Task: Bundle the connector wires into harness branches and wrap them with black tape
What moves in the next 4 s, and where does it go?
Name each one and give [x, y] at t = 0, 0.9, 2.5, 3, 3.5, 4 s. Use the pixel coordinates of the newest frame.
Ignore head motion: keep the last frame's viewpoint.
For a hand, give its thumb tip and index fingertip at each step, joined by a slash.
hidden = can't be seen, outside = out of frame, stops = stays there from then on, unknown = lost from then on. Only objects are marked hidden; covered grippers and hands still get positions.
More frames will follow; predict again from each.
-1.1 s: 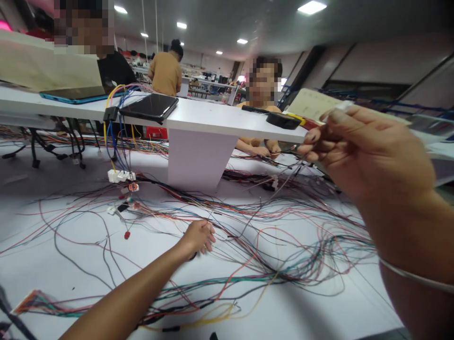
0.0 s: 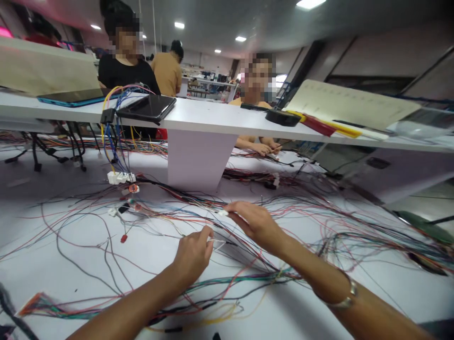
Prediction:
small white connector with thin wires: [222, 213] [210, 233] outside [18, 275] outside [9, 320]
left hand: [210, 242]/[214, 240] [208, 232]/[205, 222] outside [40, 264]/[45, 259] [40, 263]/[48, 259] [21, 310]/[21, 311]
right hand: [230, 215]/[222, 213] [216, 234]/[217, 236] [139, 271]/[136, 269] [153, 265]/[153, 246] [144, 221]/[147, 209] [38, 294]/[41, 301]

